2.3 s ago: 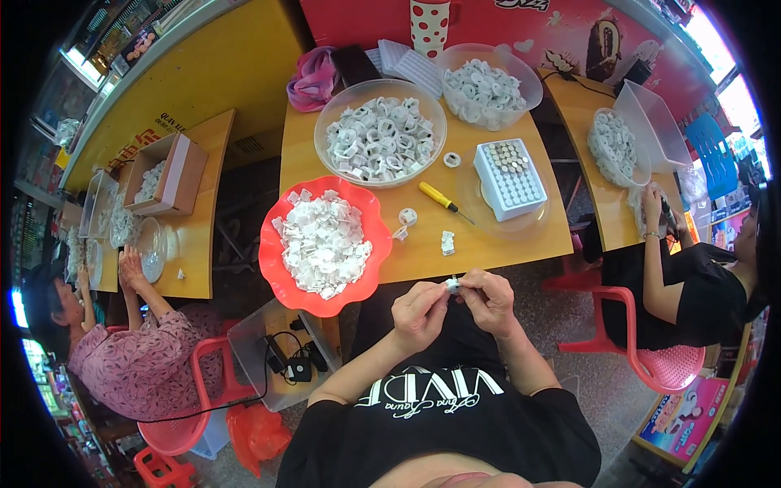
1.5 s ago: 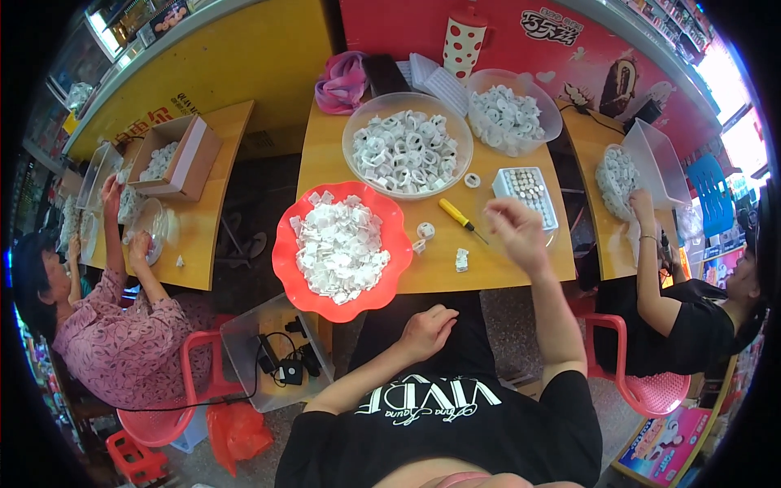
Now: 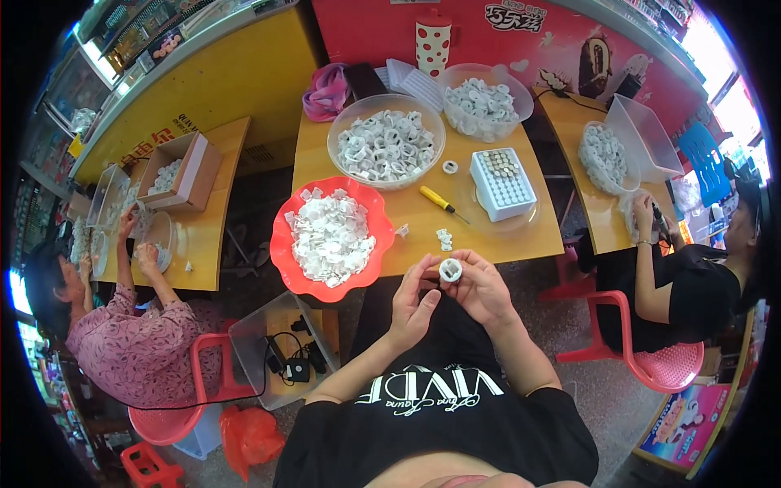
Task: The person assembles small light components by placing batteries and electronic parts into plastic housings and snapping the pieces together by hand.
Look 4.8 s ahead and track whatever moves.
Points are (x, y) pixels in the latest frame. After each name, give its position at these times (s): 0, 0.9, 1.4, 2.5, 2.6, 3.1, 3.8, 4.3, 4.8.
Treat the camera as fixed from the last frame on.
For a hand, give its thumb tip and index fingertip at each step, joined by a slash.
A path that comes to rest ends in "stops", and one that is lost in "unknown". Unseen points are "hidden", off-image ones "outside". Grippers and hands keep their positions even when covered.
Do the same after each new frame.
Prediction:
round white plastic light housing: (450, 270) (424, 283) (432, 284) (434, 285) (434, 284) (431, 282) (435, 283) (433, 288) (433, 296)
silver button cell battery: hidden hidden hidden hidden hidden (505, 186) (435, 281) (433, 285) (434, 295)
left hand: (440, 290)/(434, 261) (414, 286)/(425, 271) (419, 283)/(432, 270) (424, 287)/(430, 275) (423, 287)/(430, 275) (421, 283)/(428, 272) (426, 287)/(433, 275) (426, 292)/(430, 281) (429, 298)/(435, 291)
right hand: (461, 262)/(452, 257) (507, 189)/(502, 181) (508, 190)/(508, 184) (512, 192)/(509, 183) (514, 185)/(510, 174) (509, 191)/(508, 184) (440, 287)/(441, 282) (438, 291)/(439, 287) (435, 296)/(440, 290)

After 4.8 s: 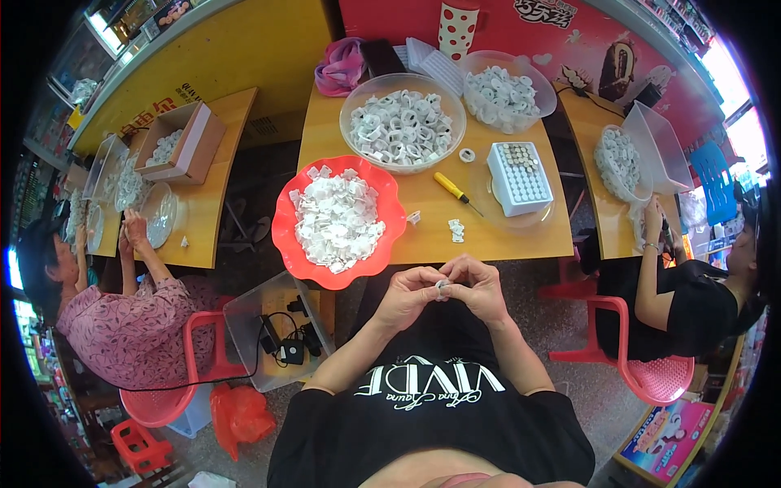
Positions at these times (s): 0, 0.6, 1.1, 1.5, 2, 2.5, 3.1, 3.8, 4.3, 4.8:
round white plastic light housing: (442, 288) (422, 280) (421, 281) (432, 276) (438, 284) (436, 286) (440, 283) stops
small white plastic cover: (458, 238) (443, 247) (453, 259) (449, 278) (438, 283) (434, 287) hidden hidden hidden hidden
silver button cell battery: (442, 287) (422, 280) (421, 281) (432, 276) hidden hidden hidden hidden hidden hidden
left hand: (437, 289)/(444, 283) (410, 278)/(420, 270) (409, 279)/(418, 269) (419, 270)/(432, 262) (426, 274)/(439, 272) (425, 275)/(440, 277) (438, 285)/(442, 269) (439, 288)/(441, 265) (437, 291)/(434, 262) (436, 290)/(433, 280)
right hand: (443, 288)/(448, 283) (439, 273)/(445, 252) (457, 269)/(457, 257) (456, 273)/(453, 270) (444, 282)/(444, 280) (439, 283)/(441, 279) (450, 284)/(454, 273) (443, 287)/(448, 271) (446, 288)/(446, 283) (449, 288)/(450, 284)

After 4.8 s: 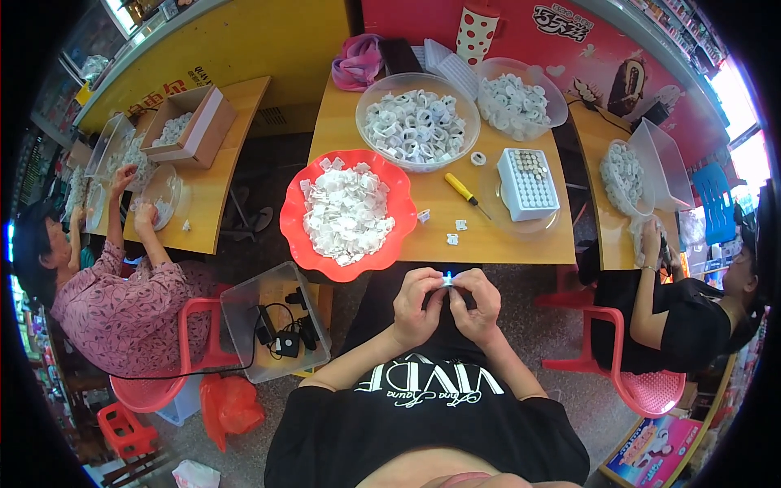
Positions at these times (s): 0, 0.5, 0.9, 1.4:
round white plastic light housing: (448, 281) (448, 280) (461, 268) hidden
left hand: (441, 288)/(440, 278) (446, 290)/(444, 281) (450, 294)/(449, 272) (454, 294)/(459, 280)
right hand: (454, 287)/(456, 283) (456, 285)/(456, 282) (472, 266)/(470, 264) (448, 223)/(449, 207)

